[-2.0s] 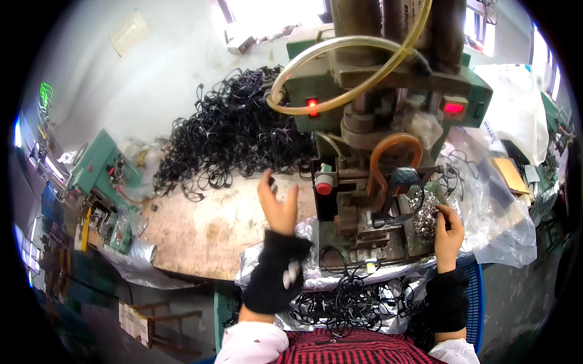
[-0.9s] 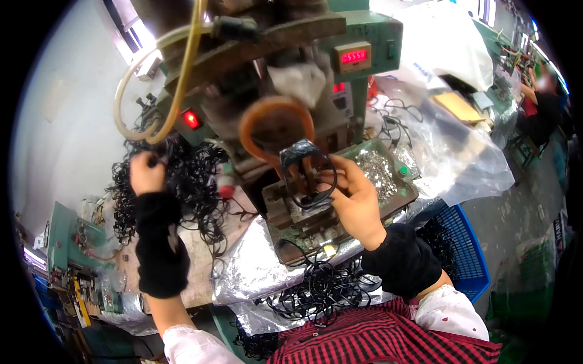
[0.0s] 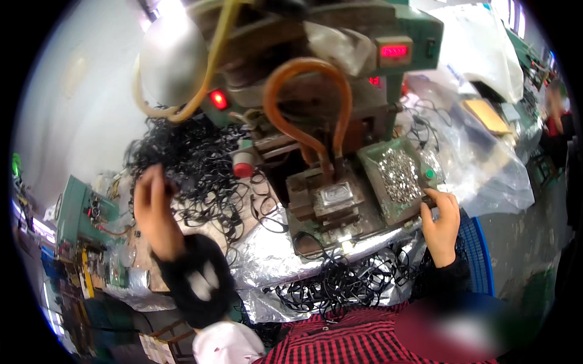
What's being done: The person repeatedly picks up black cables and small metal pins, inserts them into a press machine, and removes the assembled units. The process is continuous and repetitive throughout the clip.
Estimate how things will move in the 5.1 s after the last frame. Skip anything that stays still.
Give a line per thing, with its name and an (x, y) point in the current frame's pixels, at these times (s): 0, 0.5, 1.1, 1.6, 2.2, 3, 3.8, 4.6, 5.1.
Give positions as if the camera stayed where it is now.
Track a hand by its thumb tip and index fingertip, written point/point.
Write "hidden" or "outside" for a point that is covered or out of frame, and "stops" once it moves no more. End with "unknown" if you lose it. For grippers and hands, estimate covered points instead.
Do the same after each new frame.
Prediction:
black looped cable piece: (162, 164) (327, 164) (339, 170) (339, 170) (328, 170) hidden hidden hidden hidden
black looped cable piece: hidden hidden hidden hidden (227, 198) (309, 167) (341, 167) (316, 173) (326, 238)
black looped cable piece: hidden hidden hidden hidden hidden hidden hidden (240, 208) (219, 183)
left hand: (164, 173)/(166, 166) (332, 194)/(323, 191) (224, 237)/(219, 232) (191, 183)/(189, 177) (227, 207)/(221, 204) (326, 203)/(314, 197) (192, 212)/(187, 219) (236, 213)/(231, 212) (241, 206)/(229, 200)
right hand: (422, 205)/(424, 188) (404, 166)/(406, 167) (401, 162)/(403, 159) (425, 186)/(423, 179) (345, 183)/(349, 159) (397, 168)/(402, 165) (395, 164)/(396, 156) (344, 185)/(345, 169) (343, 199)/(345, 163)

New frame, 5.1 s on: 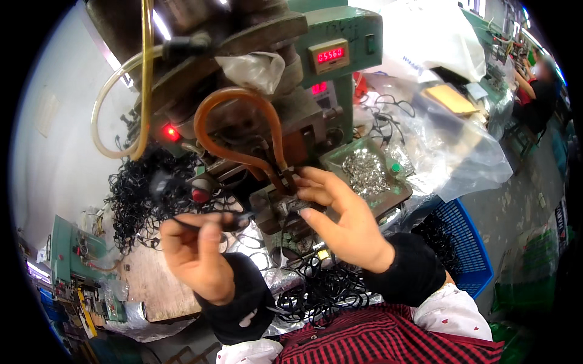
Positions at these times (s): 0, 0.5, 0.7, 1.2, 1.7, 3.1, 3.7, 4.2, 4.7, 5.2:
black looped cable piece: (187, 202) (287, 180) (287, 182) (290, 180) (290, 180) hidden hidden hidden hidden hidden
black looped cable piece: hidden hidden hidden hidden (193, 235) (302, 173) (307, 174) (307, 174) (288, 179) hidden
black looped cable piece: hidden hidden hidden hidden hidden hidden (190, 235) (185, 232) (195, 210) (271, 189)
left hand: (212, 221)/(200, 217) (293, 209)/(282, 204) (295, 216)/(284, 206) (238, 267)/(236, 259) (210, 248)/(204, 243) (299, 214)/(289, 206) (180, 235)/(185, 235) (181, 233)/(187, 233) (201, 224)/(195, 218) (284, 215)/(277, 210)
right hand: (311, 205)/(309, 170) (365, 173)/(368, 168) (353, 176)/(352, 166) (368, 158)/(366, 152) (361, 192)/(355, 186) (369, 164)/(370, 159) (360, 168)/(358, 162) (384, 196)/(380, 186) (309, 191)/(312, 166) (371, 180)/(375, 169)

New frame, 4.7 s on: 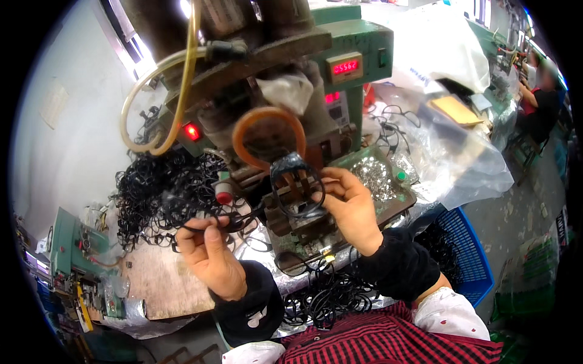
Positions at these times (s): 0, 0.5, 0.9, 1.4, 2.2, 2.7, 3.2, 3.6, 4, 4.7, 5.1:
black looped cable piece: (208, 211) (285, 192) (296, 185) (298, 186) (298, 186) (298, 186) hidden hidden hidden hidden hidden
black looped cable piece: hidden hidden hidden hidden (234, 236) (197, 233) (186, 223) (200, 184) (267, 205) (296, 185) (311, 186)
left hand: (211, 226)/(206, 220) (293, 218)/(286, 213) (306, 217)/(301, 209) (214, 238)/(209, 234) (232, 231)/(229, 230) (213, 251)/(206, 248) (209, 233)/(201, 233) (214, 202)/(206, 199) (277, 228)/(260, 221) (304, 215)/(291, 205) (194, 244)/(190, 238)
right hand: (315, 197)/(319, 173) (374, 188)/(378, 177) (363, 181)/(368, 170) (372, 166)/(374, 162) (327, 187)/(321, 175) (320, 188)/(319, 180) (308, 201)/(308, 189) (305, 202)/(307, 181) (378, 201)/(382, 187) (354, 172)/(356, 172) (376, 174)/(378, 173)

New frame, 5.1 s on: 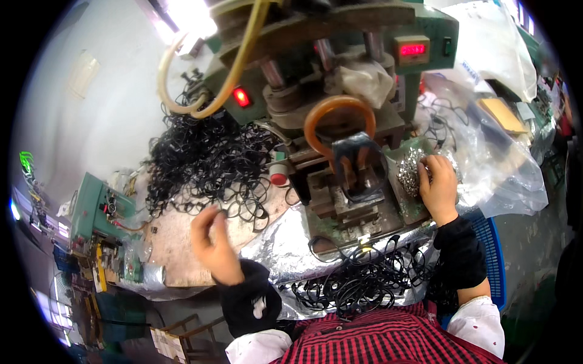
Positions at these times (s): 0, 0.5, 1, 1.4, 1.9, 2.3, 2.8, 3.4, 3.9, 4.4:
black looped cable piece: (358, 167) (358, 167) (340, 171) (339, 231) hidden hidden hidden hidden hidden hidden
black looped cable piece: hidden hidden (266, 209) (230, 175) (349, 166) (367, 168) (367, 168) (351, 169) (345, 246) hidden
black looped cable piece: hidden hidden hidden hidden hidden hidden hidden (242, 192) (225, 158) (346, 166)
left hand: (224, 219)/(221, 212) (283, 204)/(274, 203) (264, 213)/(260, 208) (251, 198)/(239, 189) (353, 200)/(347, 193) (324, 242)/(313, 224) (237, 196)/(232, 199) (223, 186)/(229, 186) (237, 185)/(228, 177) (351, 199)/(341, 191)
right hand: (422, 166)/(425, 166) (438, 183)/(437, 177) (361, 183)/(369, 157) (359, 198)/(362, 161) (416, 169)/(421, 164) (416, 170)/(416, 164) (418, 174)/(415, 168) (367, 180)/(371, 159) (354, 196)/(359, 156) (420, 169)/(423, 165)

